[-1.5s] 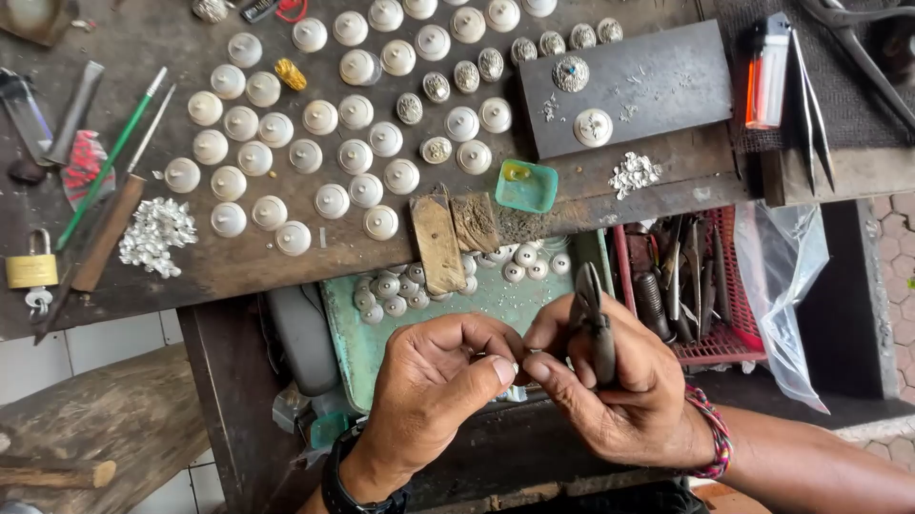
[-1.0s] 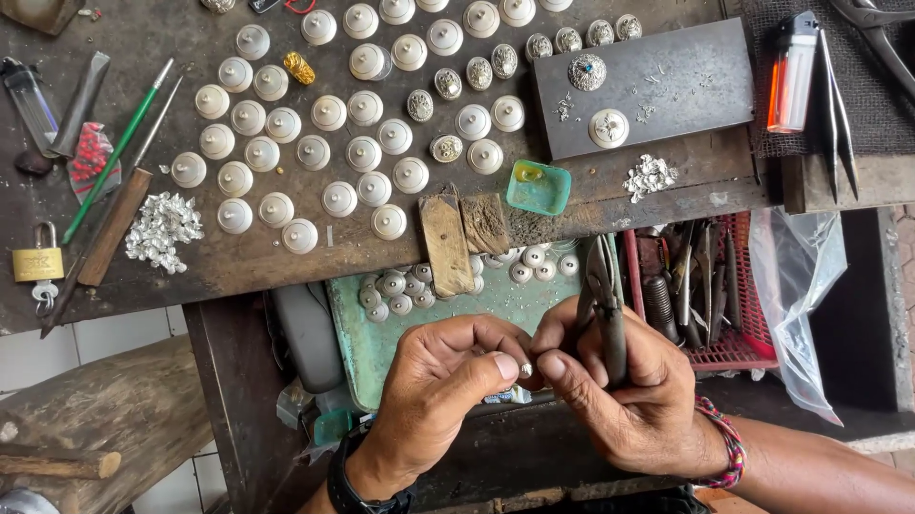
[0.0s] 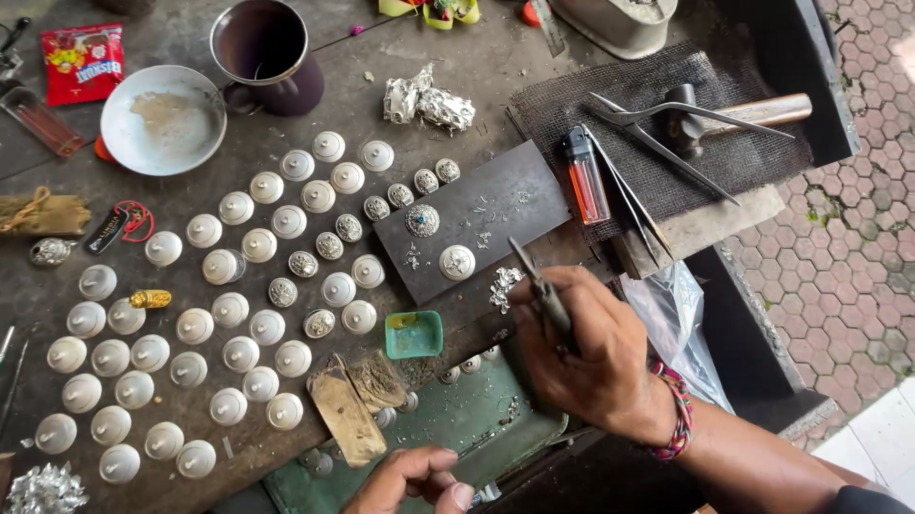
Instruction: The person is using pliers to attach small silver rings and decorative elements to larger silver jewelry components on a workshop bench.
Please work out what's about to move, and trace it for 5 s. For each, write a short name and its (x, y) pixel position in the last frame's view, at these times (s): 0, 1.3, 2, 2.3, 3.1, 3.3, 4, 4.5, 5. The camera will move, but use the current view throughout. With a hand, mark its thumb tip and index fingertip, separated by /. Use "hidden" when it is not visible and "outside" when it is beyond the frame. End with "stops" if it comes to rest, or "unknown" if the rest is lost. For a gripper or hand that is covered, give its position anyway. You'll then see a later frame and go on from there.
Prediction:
small grey metal snips: (546, 297) hidden hidden (540, 347) (501, 411) (495, 416) (486, 411) (482, 410) (478, 413)
left hand: (463, 487)/(456, 459) outside/(236, 513) outside outside outside outside outside outside outside/(36, 473)

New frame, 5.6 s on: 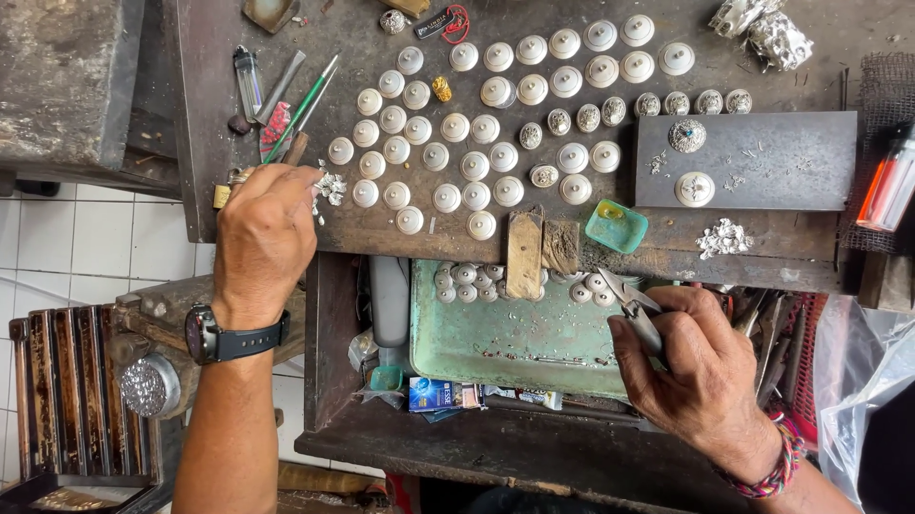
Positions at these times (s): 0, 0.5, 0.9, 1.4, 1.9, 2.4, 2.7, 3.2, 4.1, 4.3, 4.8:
small grey metal snips: (635, 311) (631, 309) (626, 310) (625, 310) (627, 310) (627, 311) (622, 335) (634, 361) (656, 361) (645, 364) (641, 368)
small bunch of silver pieces: hidden (341, 196) hidden hidden hidden (447, 233) stops
left hand: (297, 186)/(321, 173) (327, 195)/(343, 188) (435, 238)/(450, 219) (433, 248)/(459, 221) (431, 245)/(462, 221) (422, 229)/(450, 213) (541, 295)/(560, 285) (573, 354)/(571, 319) (576, 340)/(570, 301) stops
right hand: (620, 321)/(658, 337) (619, 321)/(659, 336) (614, 324)/(654, 336) (614, 324)/(656, 337) (616, 324)/(658, 337) (617, 324)/(660, 336) (631, 351)/(661, 358) (646, 367)/(653, 368) (606, 354)/(658, 367) (600, 348)/(645, 366) (598, 352)/(645, 373)

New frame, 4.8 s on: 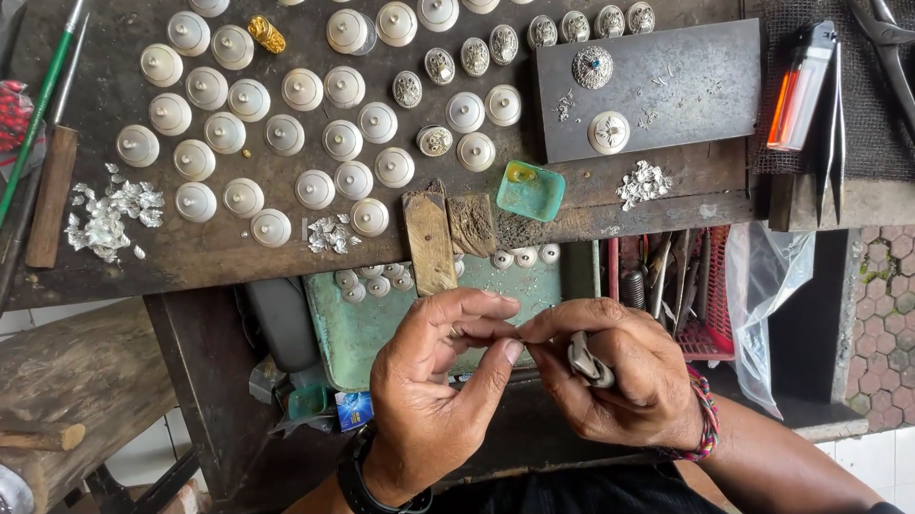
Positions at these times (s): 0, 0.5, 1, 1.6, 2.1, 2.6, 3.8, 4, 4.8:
small grey metal snips: (589, 361) (614, 332) (604, 322) (539, 332) (485, 367) (484, 363) (574, 306) (595, 356) (497, 359)
tiny silver leaf piece: (520, 340) (525, 340) (525, 350) (471, 350) (415, 336) (419, 335) (498, 362) (502, 360) (420, 349)
left hand: (512, 343)/(497, 304) (516, 348)/(513, 313) (520, 351)/(522, 356) (463, 352)/(457, 358) (411, 340)/(405, 355) (413, 341)/(410, 352) (491, 364)/(485, 379) (495, 361)/(491, 373) (412, 352)/(413, 356)
right hand: (539, 350)/(594, 367) (548, 350)/(607, 374) (539, 352)/(601, 379) (541, 382)/(534, 383) (491, 407)/(495, 418) (487, 406)/(482, 401) (523, 344)/(560, 358) (524, 370)/(576, 379) (505, 397)/(500, 404)

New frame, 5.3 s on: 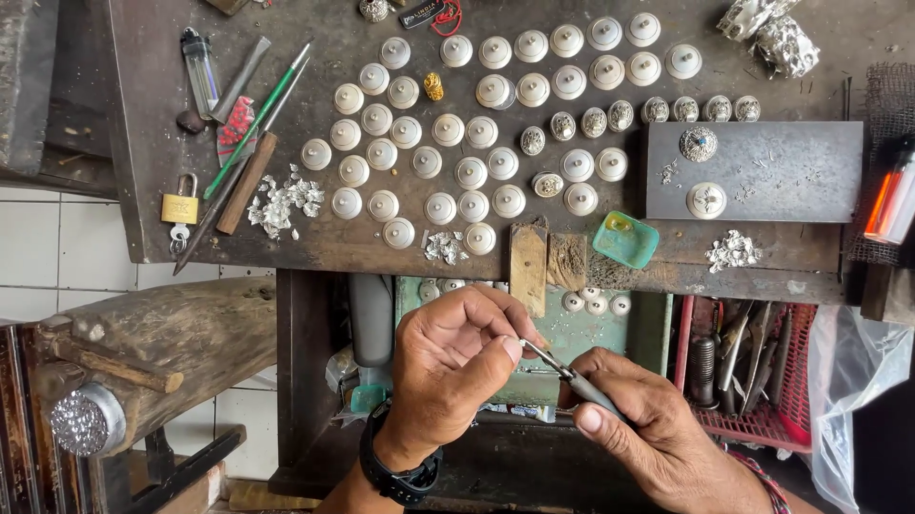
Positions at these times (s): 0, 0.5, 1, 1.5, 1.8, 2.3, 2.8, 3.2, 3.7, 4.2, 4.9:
small grey metal snips: (575, 380) (574, 377) (580, 380) (668, 407) (680, 377) (679, 363) (582, 384) (575, 388) (575, 386) (576, 387) (574, 393)
tiny silver leaf piece: (522, 343) (523, 343) (525, 344) (608, 388) (616, 384) (609, 380) (529, 350) stops
left hand: (515, 341)/(508, 351) (517, 340)/(508, 353) (519, 340)/(515, 353) (608, 383)/(597, 392) (611, 384)/(604, 392) (606, 381)/(602, 387) (521, 358)/(520, 361) stops
right hand: (582, 409)/(578, 432) (583, 409)/(586, 424) (586, 408)/(620, 429) (619, 403)/(676, 414) (634, 390)/(680, 422) (616, 387)/(634, 394) (593, 421)/(567, 426) (586, 424)/(563, 431) (587, 421)/(576, 434) (583, 422)/(609, 438) (584, 431)/(565, 441)

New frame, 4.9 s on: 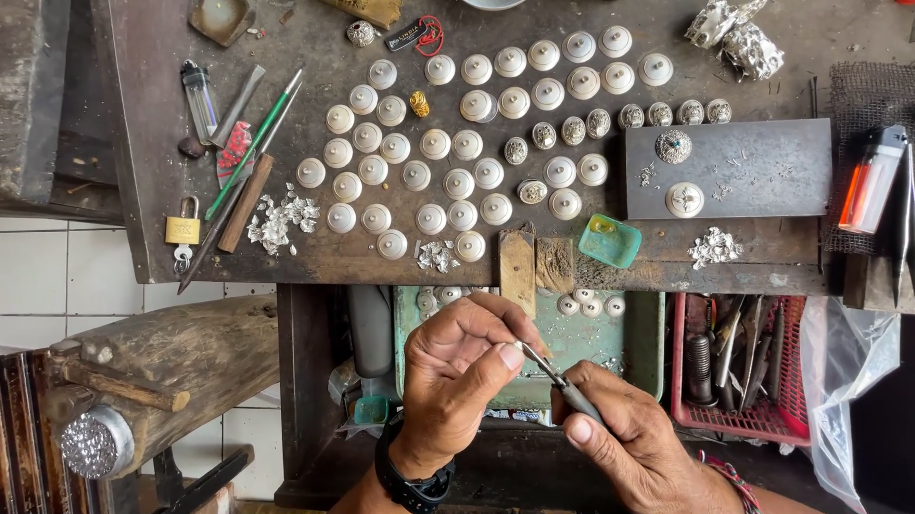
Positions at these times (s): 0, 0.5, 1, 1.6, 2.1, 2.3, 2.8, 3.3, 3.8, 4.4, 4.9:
small grey metal snips: (565, 387) (565, 385) (572, 383) (682, 394) (773, 316) (842, 259) (849, 240) (833, 266) (822, 282) (819, 259) (817, 260)
tiny silver leaf piece: (518, 344) (519, 345) (520, 345) (598, 385) hidden hidden hidden hidden hidden hidden hidden
left hand: (512, 351)/(511, 355) (516, 350)/(512, 355) (516, 345)/(514, 353) (596, 389)/(594, 393) (608, 377)/(608, 371) (620, 372)/(609, 359) (621, 365)/(620, 362) unknown
right hand: (575, 422)/(559, 435) (573, 420)/(568, 431) (577, 418)/(579, 425) (612, 395)/(661, 399) (725, 314)/(747, 349) (777, 268)/(793, 309) (776, 257)/(785, 256) (764, 259)/(792, 309) (771, 252)/(775, 279) (731, 271)/(765, 295) (727, 271)/(762, 305)

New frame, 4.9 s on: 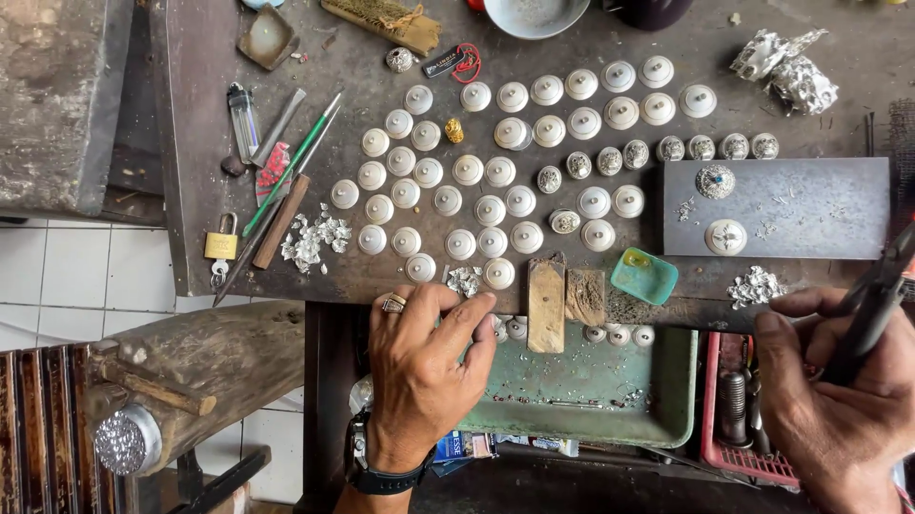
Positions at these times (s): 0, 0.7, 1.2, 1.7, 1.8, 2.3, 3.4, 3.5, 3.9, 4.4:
small grey metal snips: (875, 307) (774, 351) (694, 424) (702, 412) (706, 416) (617, 420) (591, 424) (592, 425) (596, 426) (700, 455)
tiny silver leaf piece: hidden (556, 374) (631, 408) (650, 415) (644, 422) (563, 389) (547, 383) (547, 383) (548, 384) (606, 424)
left hand: (482, 313)/(492, 302) (542, 357)/(546, 355) (621, 411)/(620, 405) (640, 419)/(640, 420) (634, 421)/(634, 424) (557, 392)/(554, 398) (543, 385)/(536, 394) (543, 385)/(536, 394) (546, 386)/(538, 394) (599, 426)/(594, 439)
right hand: (772, 311)/(811, 350) (722, 370)/(759, 410) (685, 447)/(728, 456) (667, 432)/(709, 459) (656, 428)/(695, 452) (624, 459)/(608, 462) (596, 461)/(584, 463) (596, 460)/(590, 466) (598, 463)/(596, 465) (631, 435)/(686, 468)

